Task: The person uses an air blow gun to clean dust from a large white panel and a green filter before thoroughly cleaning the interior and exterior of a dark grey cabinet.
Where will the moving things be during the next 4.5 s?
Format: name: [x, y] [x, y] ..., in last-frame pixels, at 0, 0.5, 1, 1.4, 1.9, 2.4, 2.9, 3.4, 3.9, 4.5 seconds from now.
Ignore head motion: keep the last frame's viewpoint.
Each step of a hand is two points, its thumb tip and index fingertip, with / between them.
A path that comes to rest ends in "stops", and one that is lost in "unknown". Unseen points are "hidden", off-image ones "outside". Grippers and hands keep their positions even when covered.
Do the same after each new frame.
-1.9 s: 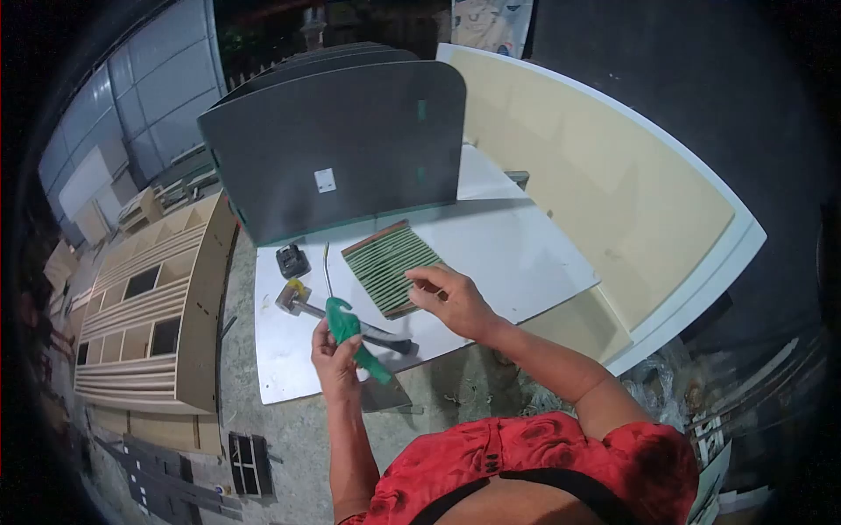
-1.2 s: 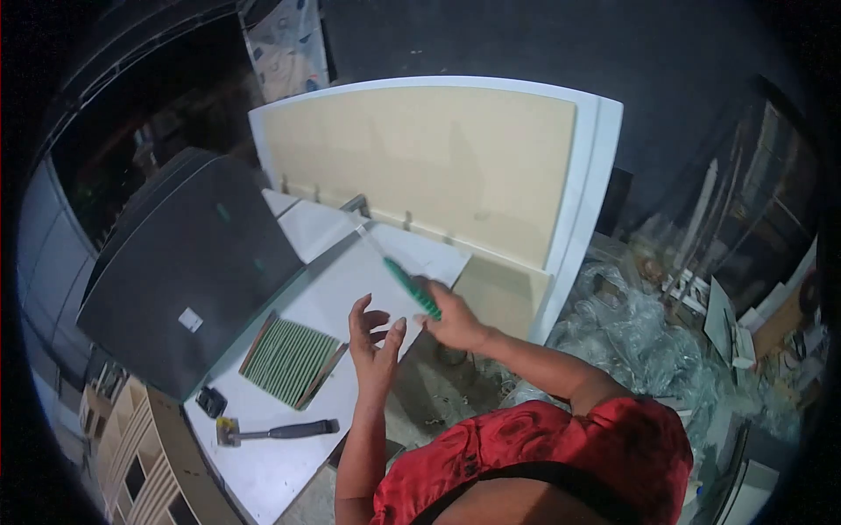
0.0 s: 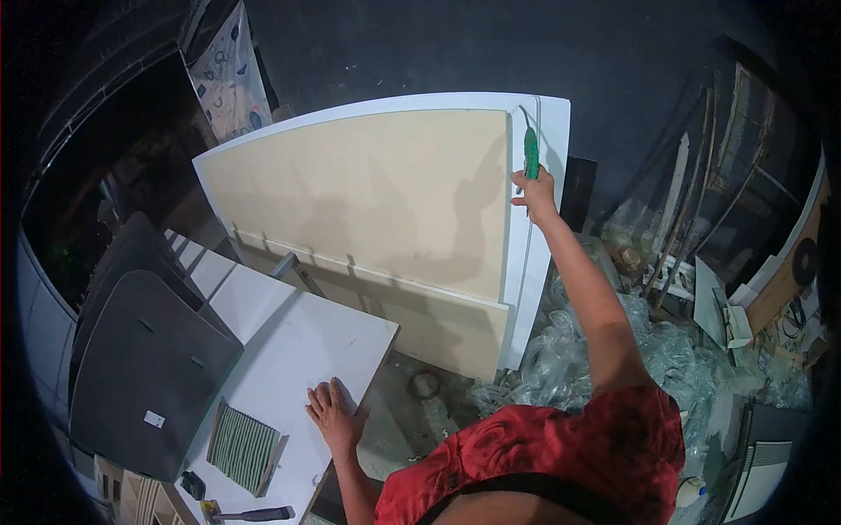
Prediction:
green air blow gun: [531, 154] [556, 159] [564, 164] [559, 220] [556, 237] [541, 214] [526, 205] [520, 169] [477, 158] [441, 154]
right hand: [510, 175]/[518, 174] [533, 178]/[540, 178] [544, 182]/[551, 180] [541, 239]/[547, 237] [540, 256]/[545, 254] [525, 236]/[530, 232] [511, 226]/[516, 223] [506, 190]/[514, 188] [465, 182]/[477, 179] [433, 177]/[444, 173]

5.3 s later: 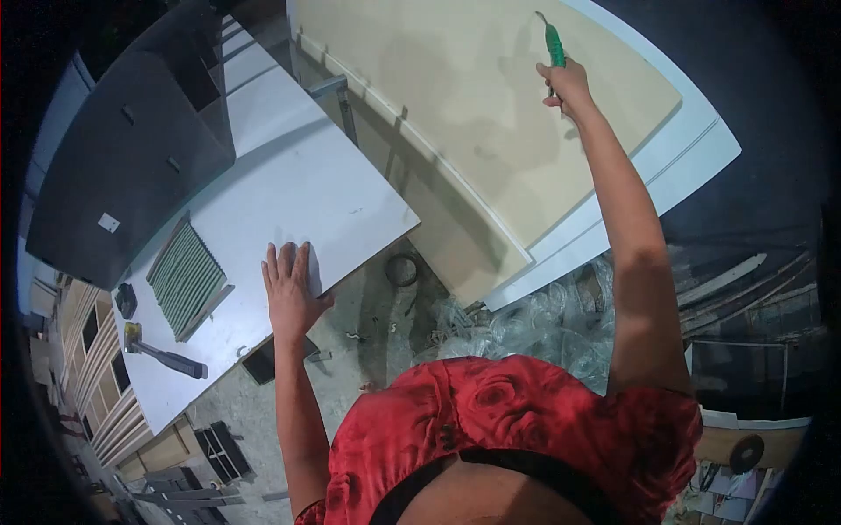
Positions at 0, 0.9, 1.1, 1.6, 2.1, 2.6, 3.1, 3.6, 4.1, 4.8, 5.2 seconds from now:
green air blow gun: [556, 51] [635, 19] [638, 21] [696, 79] [727, 125] [747, 166] [739, 154] [706, 104] [616, 5] outside outside
right hand: [535, 65]/[546, 67] [639, 42]/[648, 39] [643, 51]/[645, 36] [705, 118]/[703, 91] [733, 165]/[735, 141] [748, 205]/[752, 177] [736, 185]/[747, 153] [708, 128]/[716, 109] [617, 27]/[625, 11] [583, 7]/outside outside

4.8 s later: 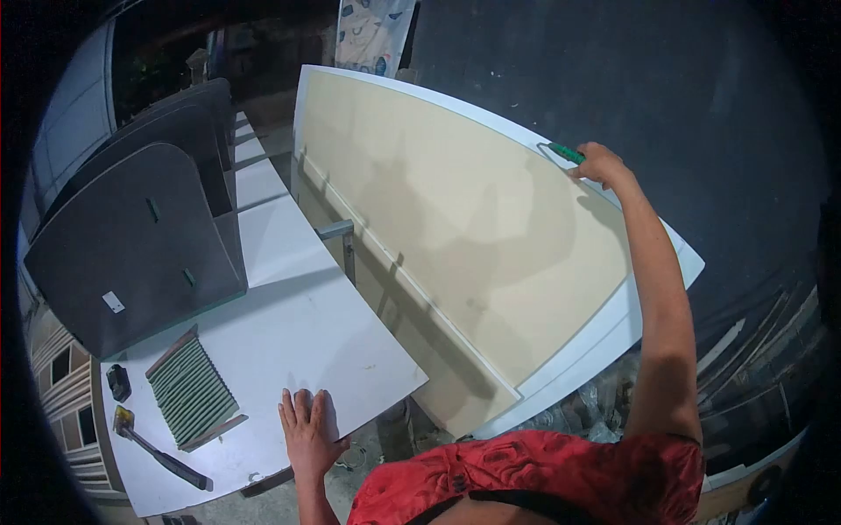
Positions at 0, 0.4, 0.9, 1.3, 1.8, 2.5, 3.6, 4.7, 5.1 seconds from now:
green air blow gun: [568, 154] [523, 127] [489, 116] [479, 112] [468, 106] [451, 115] [494, 142] [554, 178] [559, 182]
right hand: [573, 175]/[579, 159] [527, 146]/[533, 132] [492, 132]/[501, 125] [483, 128]/[491, 120] [472, 120]/[481, 115] [453, 129]/[461, 120] [499, 158]/[508, 151] [556, 198]/[565, 186] [560, 202]/[571, 192]

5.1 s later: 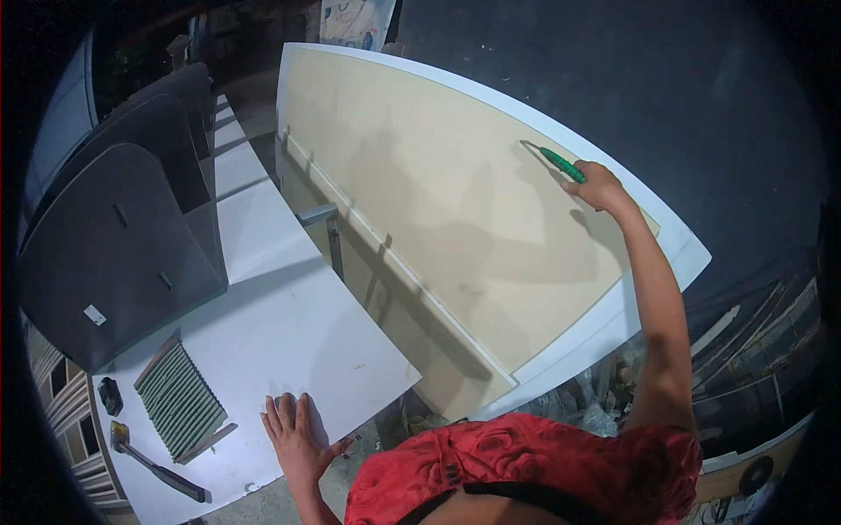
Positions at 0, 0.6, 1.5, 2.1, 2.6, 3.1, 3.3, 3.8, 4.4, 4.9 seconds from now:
green air blow gun: [562, 164] [616, 212] [655, 265] [572, 274] [550, 274] [573, 297] [599, 327] [601, 351] [558, 305] [485, 209]
right hand: [564, 187]/[575, 176] [616, 232]/[622, 219] [650, 286]/[656, 271] [568, 295]/[573, 286] [543, 293]/[552, 294] [565, 314]/[571, 302] [589, 346]/[598, 331] [591, 368]/[596, 367] [549, 324]/[550, 323] [471, 223]/[481, 224]

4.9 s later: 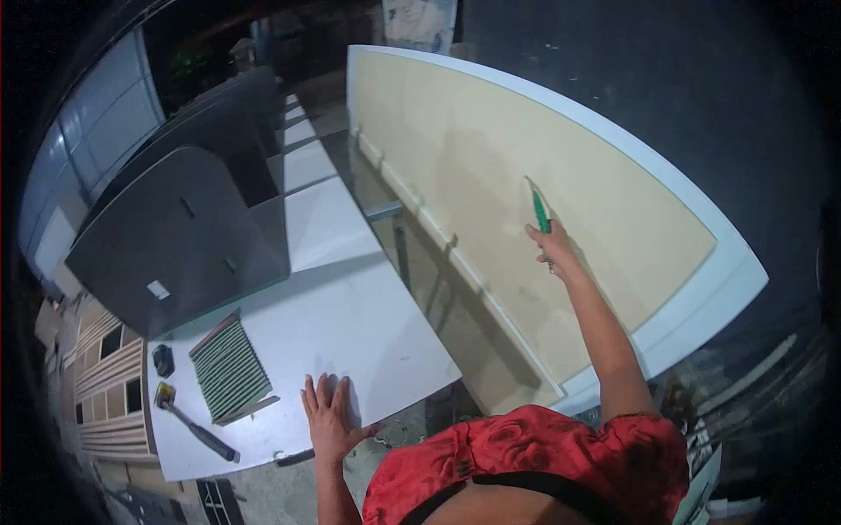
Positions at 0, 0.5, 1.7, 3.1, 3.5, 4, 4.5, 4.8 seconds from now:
green air blow gun: [540, 213] [507, 215] [371, 220] [314, 249] [316, 248] [317, 250] [329, 275] [332, 286]
left hand: [378, 429]/[343, 383] [361, 404]/[321, 375] [336, 390]/[303, 385] stops
right hand: [525, 227]/[537, 228] [499, 218]/[501, 225] [359, 223]/[371, 232] [305, 239]/[305, 256] [309, 236]/[307, 253] [313, 234]/[311, 253] [322, 258]/[323, 281] [326, 270]/[328, 293]

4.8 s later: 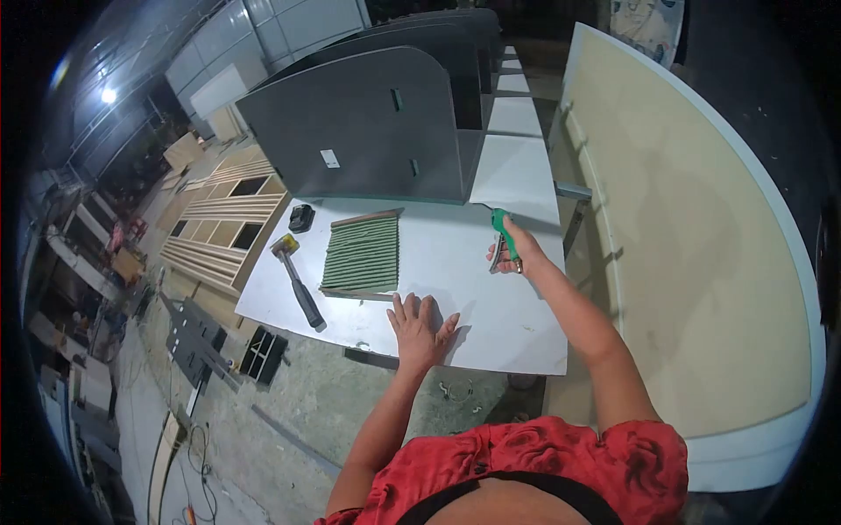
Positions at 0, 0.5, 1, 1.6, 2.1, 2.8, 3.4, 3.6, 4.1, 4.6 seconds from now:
green air blow gun: [503, 232] [532, 244] [556, 240] [556, 240] [506, 248] [466, 251] [525, 264] [525, 264] [548, 263] [565, 270]
right hand: [506, 215]/[495, 236] [536, 226]/[527, 242] [560, 220]/[550, 236] [562, 223]/[549, 239] [510, 227]/[499, 247] [467, 231]/[461, 256] [529, 243]/[521, 262] [528, 245]/[522, 265] [553, 247]/[545, 261] [570, 252]/[560, 272]

